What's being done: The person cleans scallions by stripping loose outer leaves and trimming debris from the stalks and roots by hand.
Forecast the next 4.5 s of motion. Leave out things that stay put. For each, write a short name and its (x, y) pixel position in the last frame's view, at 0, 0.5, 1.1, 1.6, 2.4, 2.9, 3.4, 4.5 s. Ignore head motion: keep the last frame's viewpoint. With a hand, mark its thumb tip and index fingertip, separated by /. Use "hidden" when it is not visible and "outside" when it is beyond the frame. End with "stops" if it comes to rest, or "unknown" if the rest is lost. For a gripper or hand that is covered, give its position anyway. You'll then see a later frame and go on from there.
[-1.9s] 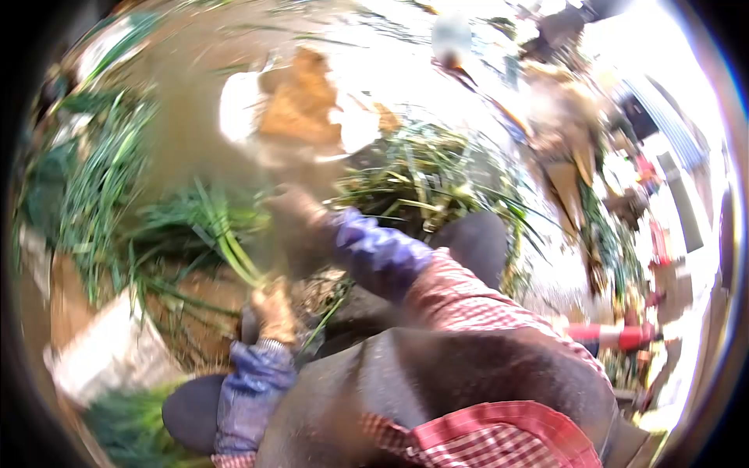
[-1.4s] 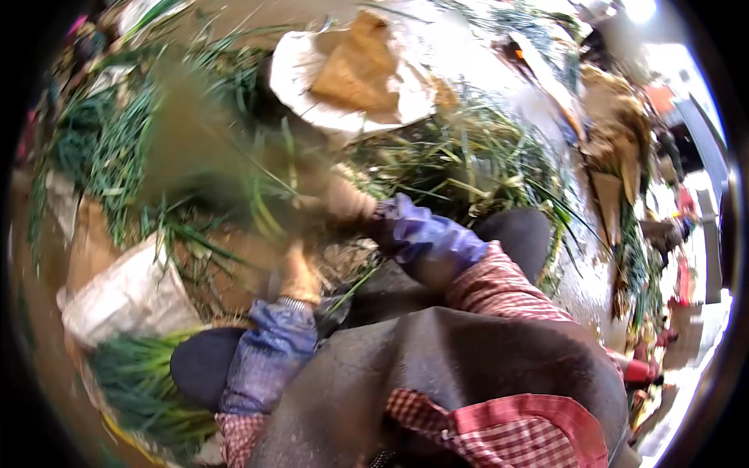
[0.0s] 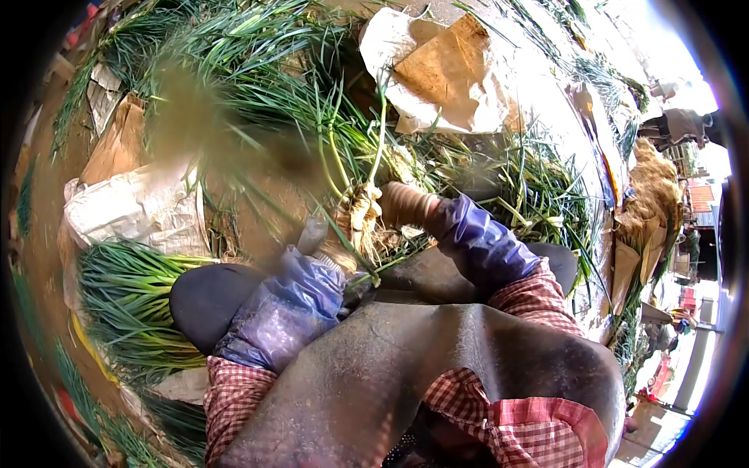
bunch of scallions with roots: (356, 185) (383, 196) (334, 185) (336, 202) (356, 181) (350, 182) (355, 189) (344, 191)
left hand: (365, 193)/(376, 189) (403, 225)/(414, 214) (354, 202)/(352, 189) (354, 196)/(368, 198) (374, 204)/(378, 205) (369, 198)/(375, 190) (375, 205)/(382, 208) (354, 200)/(364, 204)
right hand: (378, 216)/(383, 215) (365, 184)/(355, 168) (406, 169)/(411, 173) (380, 186)/(371, 198) (371, 168)/(368, 166) (402, 221)/(399, 218) (395, 120)/(390, 122) (404, 222)/(410, 221)

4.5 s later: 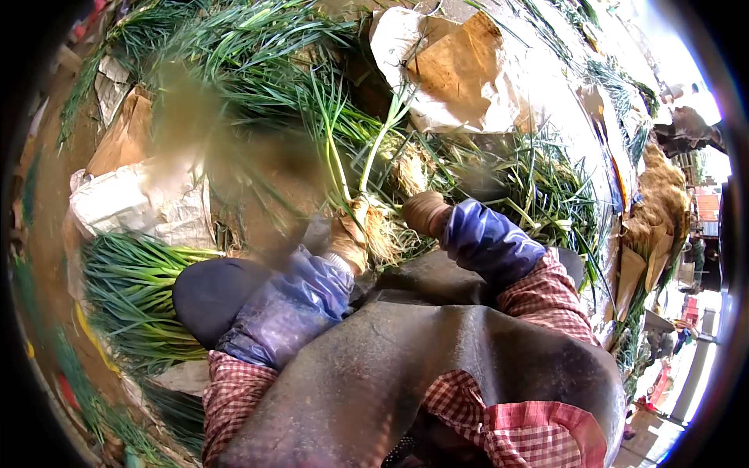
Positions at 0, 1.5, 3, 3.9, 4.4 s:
bunch of scallions with roots: (352, 187) (363, 177) (299, 171) (299, 174) (306, 165)
left hand: (362, 196)/(372, 201) (371, 204)/(375, 206) (337, 190)/(339, 181) (329, 189)/(328, 178) (339, 187)/(338, 178)
right hand: (412, 220)/(418, 219) (389, 190)/(384, 192) (410, 148)/(413, 143) (397, 166)/(404, 159) (459, 112)/(461, 114)

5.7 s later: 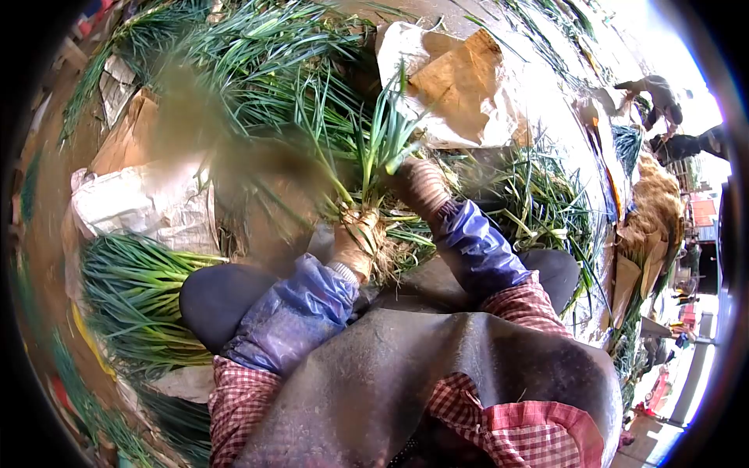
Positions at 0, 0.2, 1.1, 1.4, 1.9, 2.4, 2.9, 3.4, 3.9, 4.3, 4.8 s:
bunch of scallions with roots: (362, 187) (355, 186) (368, 183) (363, 181) (363, 190) (360, 187) (373, 189) (368, 187) (371, 192) (377, 189) (362, 182)
left hand: (373, 208)/(378, 206) (354, 203)/(365, 200) (378, 203)/(381, 197) (383, 212)/(383, 204) (366, 207)/(372, 204) (347, 198)/(362, 200) (378, 207)/(386, 209) (377, 208)/(383, 207) (388, 216)/(388, 213) (379, 210)/(385, 208) (376, 208)/(385, 193)
right hand: (383, 175)/(385, 177) (376, 190)/(376, 190) (384, 190)/(382, 201) (370, 205)/(375, 207) (392, 168)/(390, 184) (435, 151)/(425, 157) (406, 160)/(398, 160) (419, 237)/(419, 232) (385, 208)/(382, 207) (401, 228)/(400, 224) (401, 178)/(404, 162)

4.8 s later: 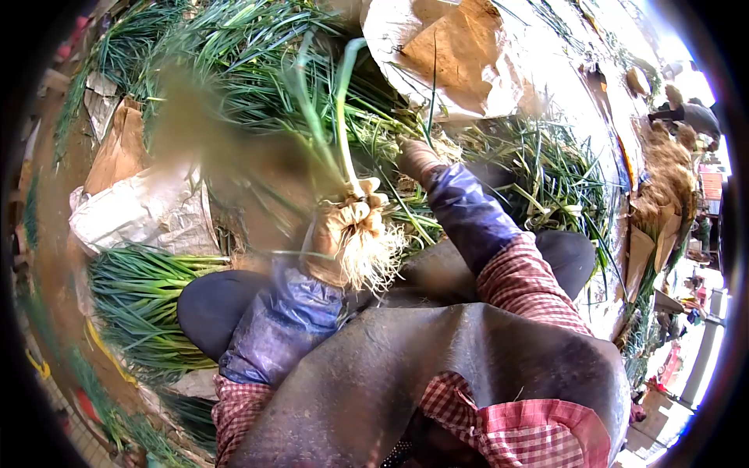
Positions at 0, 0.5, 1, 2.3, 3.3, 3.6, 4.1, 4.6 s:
bunch of scallions with roots: (345, 175) (299, 177) (326, 165) (404, 152) (373, 167) (366, 171) (358, 163) (360, 164)
left hand: (362, 205)/(373, 186) (333, 200)/(326, 170) (365, 198)/(366, 178) (391, 184)/(402, 178) (374, 188)/(380, 182) (371, 189)/(372, 183) (375, 193)/(371, 180) (373, 185)/(381, 177)
right hand: (398, 158)/(402, 140) (427, 107)/(431, 99) (449, 144)/(454, 141) (435, 142)/(420, 150) (413, 226)/(416, 227) (395, 150)/(386, 147) (393, 160)/(390, 164) (369, 134)/(375, 136)

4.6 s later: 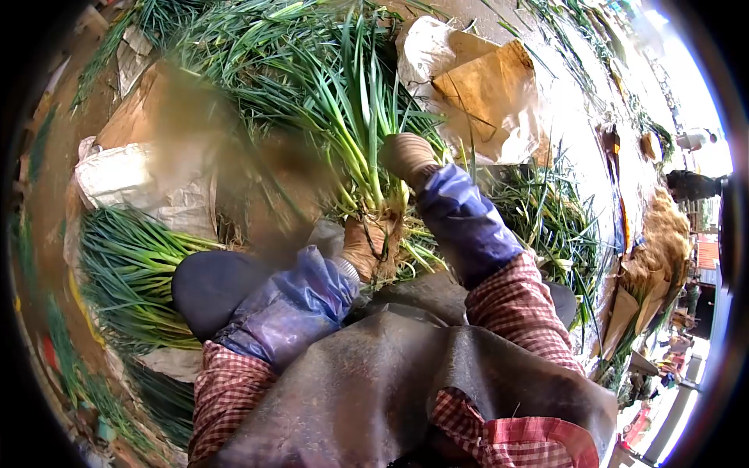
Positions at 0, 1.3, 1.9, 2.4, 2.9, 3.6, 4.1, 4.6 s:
bunch of scallions with roots: (374, 185) (380, 188) (376, 192) (369, 187) (365, 189) (381, 187) (372, 190) (386, 205)
left hand: (384, 209)/(393, 202) (390, 224)/(393, 213) (379, 217)/(384, 210) (387, 223)/(383, 209) (379, 208)/(384, 204) (391, 222)/(396, 216) (388, 219)/(397, 209) (380, 247)/(406, 235)
right hand: (388, 158)/(393, 161) (388, 210)/(386, 203) (396, 214)/(399, 219) (383, 123)/(384, 143) (415, 189)/(407, 188) (397, 192)/(394, 198) (409, 190)/(411, 191) (449, 156)/(412, 137)

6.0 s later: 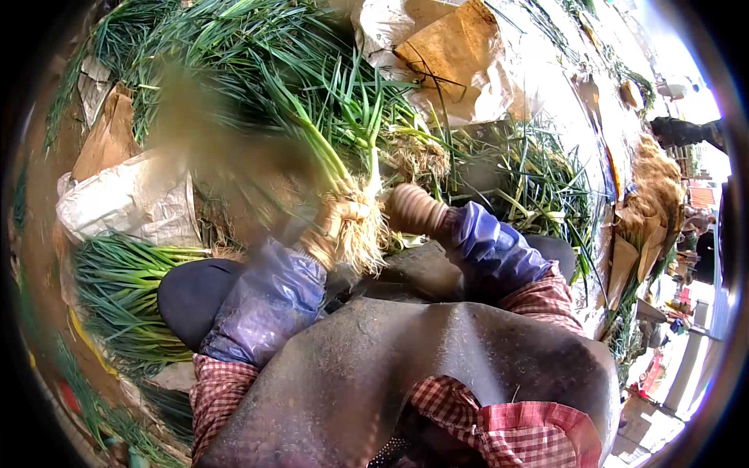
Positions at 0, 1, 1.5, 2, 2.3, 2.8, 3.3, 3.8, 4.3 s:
bunch of scallions with roots: (351, 178) (304, 157) (344, 170) (357, 170) (362, 170) (354, 166) stops
left hand: (362, 211)/(368, 196) (320, 195)/(329, 163) (357, 196)/(365, 183) (376, 203)/(381, 191) (371, 204)/(383, 188) (361, 189)/(363, 174) (363, 192)/(370, 180) (363, 201)/(366, 192) (349, 188)/(356, 179)
right hand: (384, 212)/(381, 206) (420, 138)/(425, 137) (395, 153)/(382, 154) (382, 138)/(379, 146) (397, 131)/(390, 132) (412, 139)/(407, 139) (378, 159)/(369, 165) (361, 175)/(380, 179) (382, 126)/(371, 139)

